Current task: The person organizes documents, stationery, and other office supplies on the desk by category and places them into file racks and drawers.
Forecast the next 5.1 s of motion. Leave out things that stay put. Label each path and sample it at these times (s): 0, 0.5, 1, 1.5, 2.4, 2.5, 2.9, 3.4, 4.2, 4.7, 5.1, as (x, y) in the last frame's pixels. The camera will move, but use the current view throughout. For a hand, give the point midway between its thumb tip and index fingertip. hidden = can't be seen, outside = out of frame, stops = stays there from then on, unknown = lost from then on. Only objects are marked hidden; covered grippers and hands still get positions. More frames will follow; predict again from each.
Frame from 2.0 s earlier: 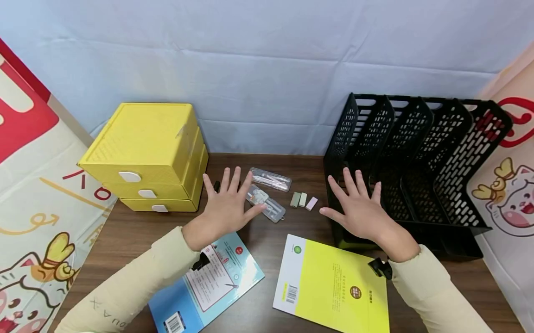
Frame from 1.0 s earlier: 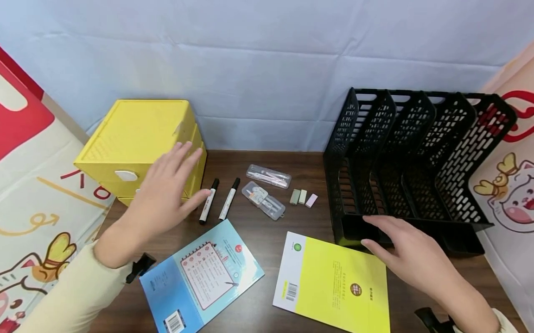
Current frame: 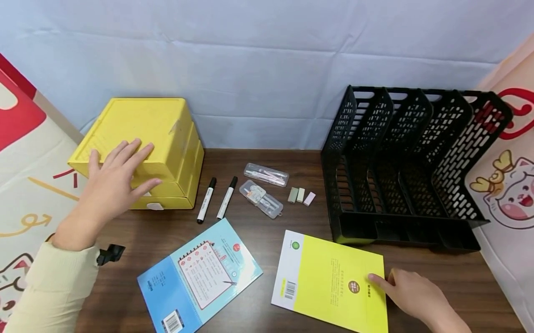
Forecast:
yellow book: (331, 281) (331, 281) (331, 280) (333, 280) (337, 278) (336, 278) (333, 279) (334, 280) (341, 275) (347, 255) (346, 249)
right hand: (383, 284) (378, 287) (379, 288) (375, 278) (381, 268) (381, 268) (389, 275) (385, 272) (390, 256) (382, 226) (373, 219)

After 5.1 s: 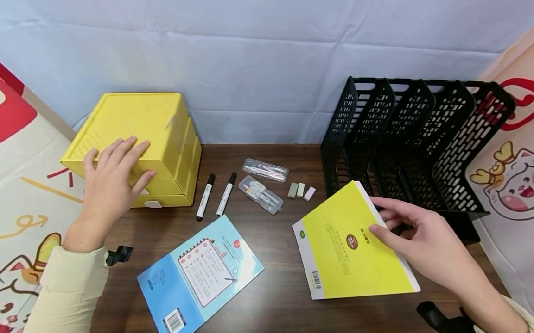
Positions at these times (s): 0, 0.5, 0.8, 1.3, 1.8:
right hand: (376, 215) (375, 232) (374, 231) (374, 225) (367, 241)

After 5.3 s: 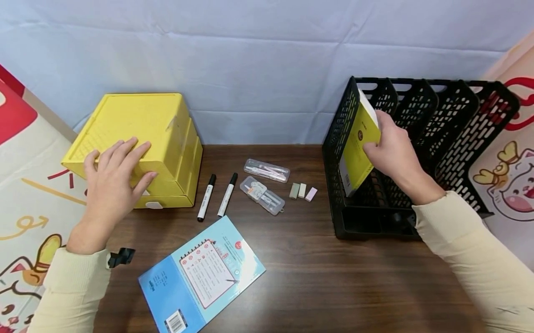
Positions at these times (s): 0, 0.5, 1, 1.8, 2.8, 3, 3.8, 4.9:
right hand: (379, 126) (372, 124) (365, 125) (370, 124) (327, 156) (310, 175) (256, 246) (260, 263)

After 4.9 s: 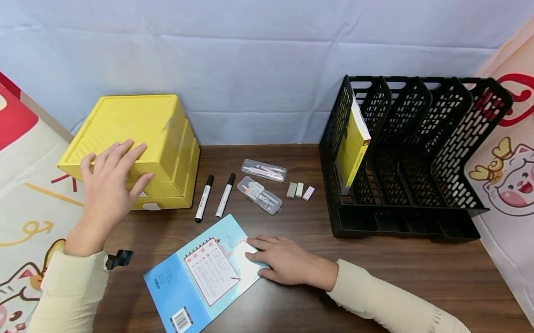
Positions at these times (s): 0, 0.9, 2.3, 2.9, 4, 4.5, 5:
blue book: (207, 272) (230, 265) (233, 263) (238, 261) (273, 239) (306, 218) (322, 212)
right hand: (258, 263) (280, 245) (280, 248) (279, 240) (304, 217) (330, 206) (341, 208)

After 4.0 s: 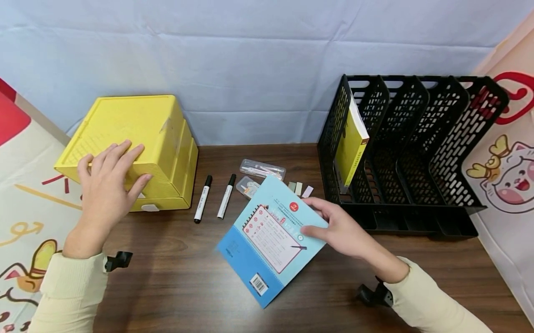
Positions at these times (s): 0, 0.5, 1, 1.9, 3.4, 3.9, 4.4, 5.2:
blue book: (272, 239) (305, 218) (320, 211) (324, 212) hidden hidden (429, 124) hidden
right hand: (303, 216) (329, 205) (340, 207) (348, 205) unknown

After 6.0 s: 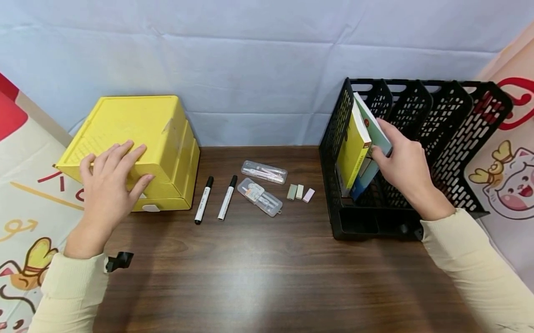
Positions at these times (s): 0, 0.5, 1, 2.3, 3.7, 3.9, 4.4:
blue book: (373, 148) (367, 156) stops
right hand: (382, 131) (370, 143) (367, 142) (367, 142) (400, 201) stops

